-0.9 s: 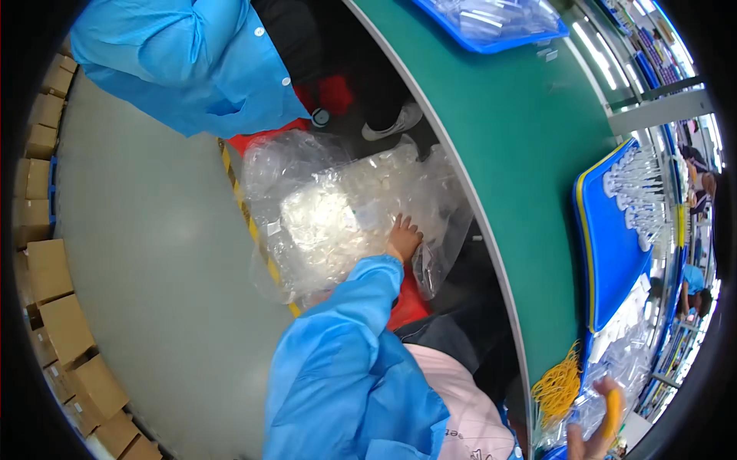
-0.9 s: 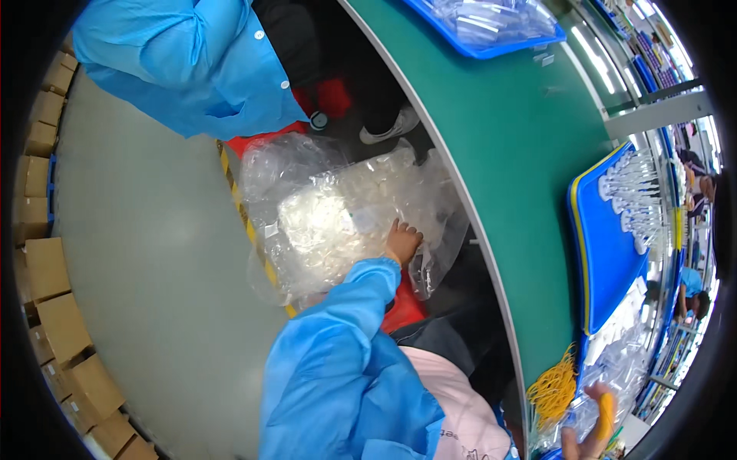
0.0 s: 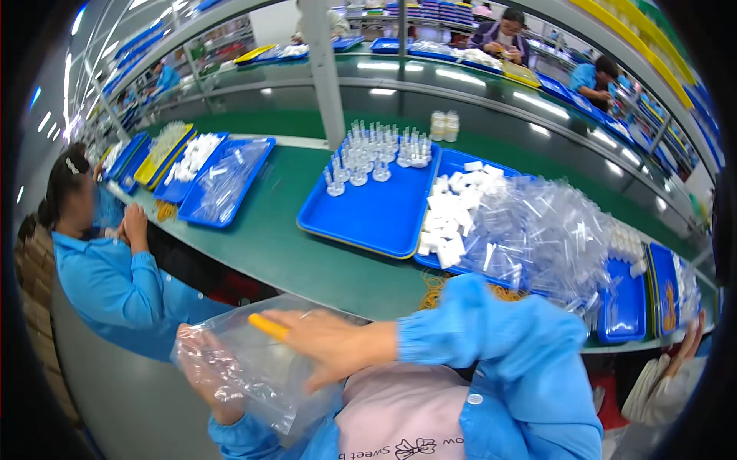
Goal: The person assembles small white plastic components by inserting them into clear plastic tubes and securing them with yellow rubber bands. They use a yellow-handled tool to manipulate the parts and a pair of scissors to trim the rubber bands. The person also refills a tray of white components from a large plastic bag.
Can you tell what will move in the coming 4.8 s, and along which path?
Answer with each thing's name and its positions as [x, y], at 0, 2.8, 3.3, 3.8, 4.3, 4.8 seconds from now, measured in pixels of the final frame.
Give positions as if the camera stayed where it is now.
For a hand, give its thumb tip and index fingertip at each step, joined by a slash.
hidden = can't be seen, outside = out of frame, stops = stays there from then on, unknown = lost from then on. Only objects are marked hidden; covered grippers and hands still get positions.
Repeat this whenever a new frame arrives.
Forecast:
large clear plastic bag of white parts: [265, 362] [474, 76] [387, 93] [418, 104] [478, 74] [510, 80]

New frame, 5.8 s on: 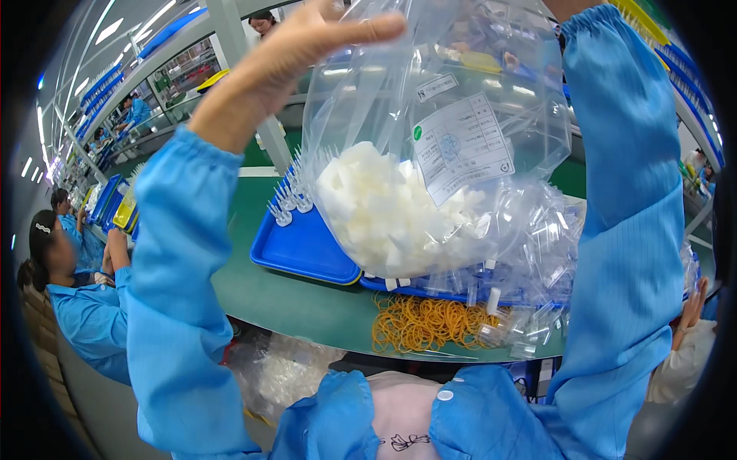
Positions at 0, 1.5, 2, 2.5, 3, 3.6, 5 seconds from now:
large clear plastic bag of white parts: [426, 149] [264, 247] [285, 227] [303, 172] [322, 160] [329, 140] [267, 214]
left hand: [399, 20]/outside [286, 249]/[290, 228] [296, 245]/[299, 223] [280, 241]/[281, 223] [295, 241]/[309, 225] [305, 224]/[310, 196] [251, 283]/[258, 264]
right hand: outside [441, 181]/[399, 179] [410, 135]/[386, 135] [494, 66]/[462, 60] [534, 56]/[507, 47] [556, 58]/[530, 44] [497, 44]/[469, 34]

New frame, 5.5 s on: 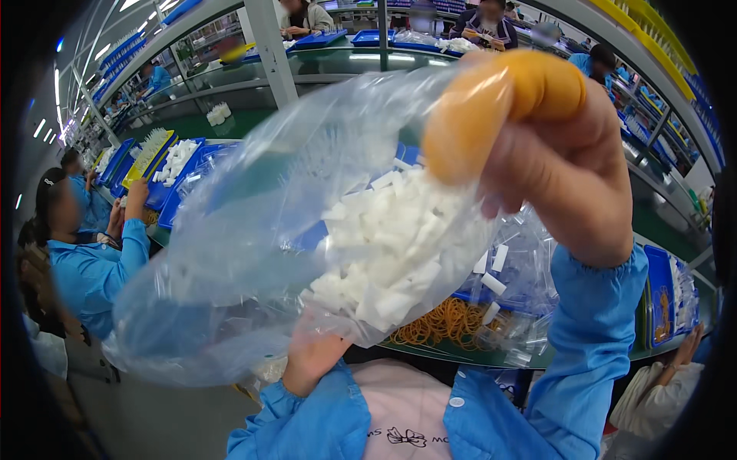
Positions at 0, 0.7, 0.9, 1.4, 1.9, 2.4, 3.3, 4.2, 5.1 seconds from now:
large clear plastic bag of white parts: [294, 236] [296, 439] [337, 379] [412, 303] [569, 211] [477, 149] [374, 96] [373, 93] [228, 320]
right hand: [493, 146]/[451, 90] [197, 399]/[178, 416] [213, 293]/[175, 317] [424, 35]/[323, 59] [644, 30]/outside unknown

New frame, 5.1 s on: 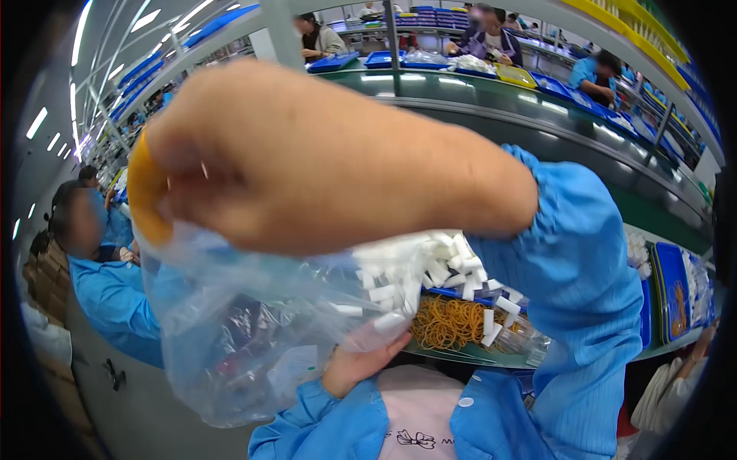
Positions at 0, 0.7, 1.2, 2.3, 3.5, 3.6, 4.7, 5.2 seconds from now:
large clear plastic bag of white parts: [271, 322] [298, 388] [321, 320] [308, 346] [290, 343] [280, 341] [314, 348] [314, 348]
clear pronged plastic holder: hidden [317, 210] [317, 210] [317, 210] [317, 210] [317, 210] [317, 210] [316, 194]
left hand: [375, 321]/[394, 311] [367, 432]/[384, 413] [372, 247]/[353, 233] [295, 277]/[298, 272] [331, 325]/[331, 317] [332, 316]/[329, 309] [351, 365]/[353, 365] [325, 213]/[322, 199]
right hand: [184, 195]/[168, 210] [244, 348]/[234, 350] [261, 389]/[254, 381] [416, 389]/[398, 382] [378, 380]/[364, 372] [385, 380]/[371, 374] [433, 375]/[425, 364] [396, 316]/[397, 313]

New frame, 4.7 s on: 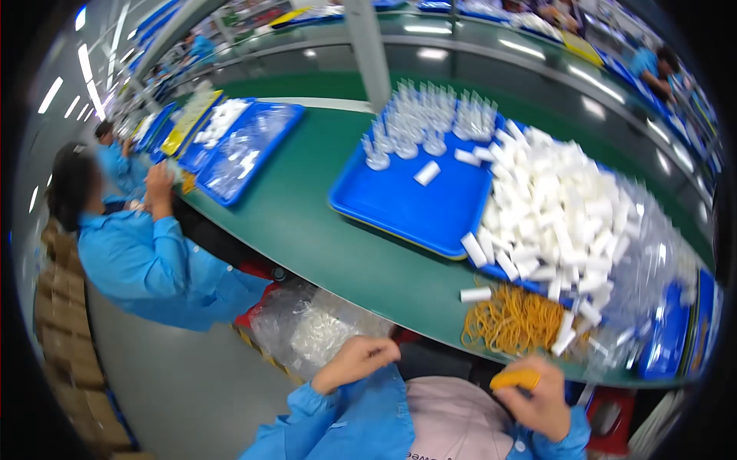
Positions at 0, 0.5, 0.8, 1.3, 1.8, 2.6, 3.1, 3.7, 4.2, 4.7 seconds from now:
clear pronged plastic holder: [375, 155] [370, 134] [378, 136] [419, 279] [497, 376] [509, 393] [495, 359] [486, 327] [512, 385] [513, 390]
small white plastic component: [474, 294] hidden hidden hidden [561, 396] [558, 369] [504, 353] [494, 317] [522, 390] [523, 395]
small white plastic component: [565, 325] [565, 325] [565, 325] [565, 325] [565, 325] [565, 325] [565, 325] [562, 330] [589, 358] [569, 363]
left hand: [393, 355]/[394, 352] [380, 160]/[377, 141] [378, 150]/[380, 139] [411, 295]/[412, 278] [475, 392]/[483, 379] [487, 403]/[502, 392] [487, 372]/[480, 357] [481, 340]/[467, 323] [493, 395]/[498, 391] [487, 403]/[507, 395]
right hand: [503, 391]/[499, 379] [465, 308]/[466, 302] [468, 309]/[460, 287] outside [568, 393]/[574, 383] [567, 363]/[569, 351] [561, 371]/[576, 343] [557, 342]/[571, 333] [596, 364]/[595, 349] [575, 370]/[578, 346]

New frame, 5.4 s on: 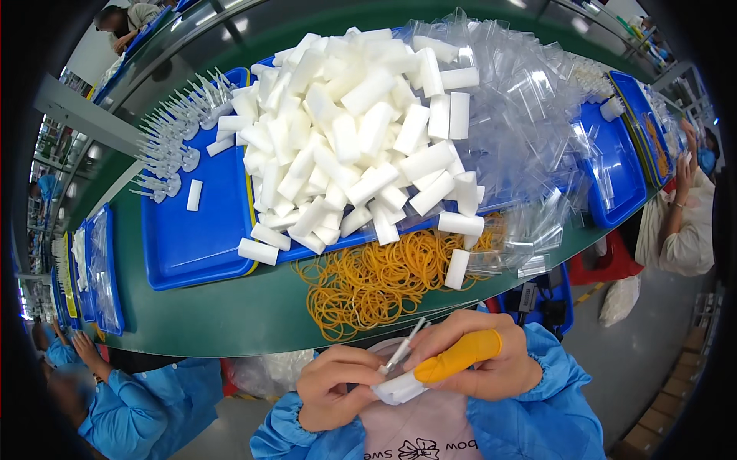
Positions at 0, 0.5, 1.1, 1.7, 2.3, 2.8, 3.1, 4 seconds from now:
clear pronged plastic holder: [395, 374] [368, 339] [370, 336] [366, 337] [402, 356] [412, 359] [412, 370] [397, 347]
small white plastic component: [400, 392] [388, 340] [389, 338] [384, 336] [420, 360] hidden hidden hidden
small white plastic component: [403, 382] [375, 333] [375, 331] [370, 330] [405, 351] [414, 352] [411, 352] [390, 335]
small white plastic component: [461, 223] [461, 223] [463, 243] [456, 251] [470, 298] [447, 332] [419, 377] [409, 352]
small white plastic component: hidden hidden hidden [462, 233] [462, 233] [462, 233] [462, 233] [476, 262]
left hand: [383, 388]/[378, 376] [351, 365]/[346, 348] [352, 364]/[349, 348] [349, 363]/[345, 348] [379, 383]/[393, 382] [387, 395]/[412, 387] [396, 386]/[402, 375] [380, 376]/[388, 366]
right hand: [428, 387]/[421, 369] [485, 240]/[488, 219] [470, 256]/[478, 228] [476, 268]/[477, 242] [486, 297]/[476, 274] [462, 320]/[460, 303] [432, 369]/[431, 347] [479, 265]/[486, 236]

